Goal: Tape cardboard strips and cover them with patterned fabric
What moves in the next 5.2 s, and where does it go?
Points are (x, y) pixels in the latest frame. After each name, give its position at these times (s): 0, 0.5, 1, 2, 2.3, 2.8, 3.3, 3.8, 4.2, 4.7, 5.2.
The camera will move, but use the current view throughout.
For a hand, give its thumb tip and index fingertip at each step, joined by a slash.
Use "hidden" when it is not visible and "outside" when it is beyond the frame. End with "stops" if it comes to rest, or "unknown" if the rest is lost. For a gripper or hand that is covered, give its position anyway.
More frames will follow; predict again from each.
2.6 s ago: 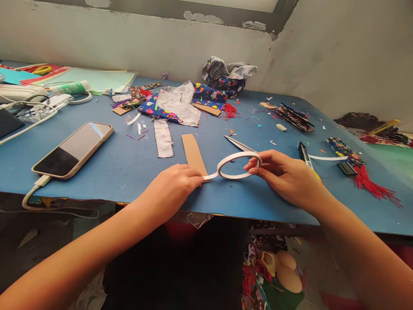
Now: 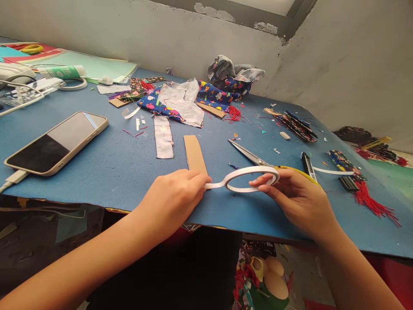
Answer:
white tape roll: (251, 179) (251, 179) (250, 179) (252, 178) (250, 178) (248, 177) (244, 175) (234, 174) (227, 171) stops
scissors with red and yellow handles: (270, 166) (270, 166) (270, 166) (270, 166) (270, 166) (270, 166) (270, 166) (270, 166) (271, 168) (289, 219) (270, 253)
left hand: (205, 187)/(209, 185) (204, 187)/(207, 185) (204, 185)/(207, 184) (200, 187)/(203, 193) (200, 189)/(205, 192) (190, 184)/(202, 197) (203, 180)/(207, 187) (209, 181)/(213, 185) (204, 175)/(206, 182) (203, 180)/(207, 188) (204, 178)/(207, 187)
right hand: (259, 186)/(262, 182) (259, 186)/(261, 182) (258, 187)/(261, 183) (263, 185)/(264, 179) (261, 185)/(263, 179) (260, 185)/(260, 177) (258, 180)/(258, 174) (246, 174)/(244, 169) (289, 186)/(289, 182) (307, 250)/(308, 239) outside/(293, 272)

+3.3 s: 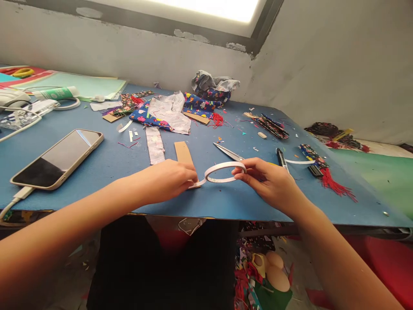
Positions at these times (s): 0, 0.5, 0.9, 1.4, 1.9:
white tape roll: (225, 172) (216, 172) (210, 170) stops
scissors with red and yellow handles: (243, 160) (243, 160) (250, 165) (267, 206) (254, 236)
right hand: (236, 176)/(236, 171) (225, 171)/(224, 167) (265, 179)/(266, 175) (281, 229)/(283, 221) (272, 284)/(272, 249)

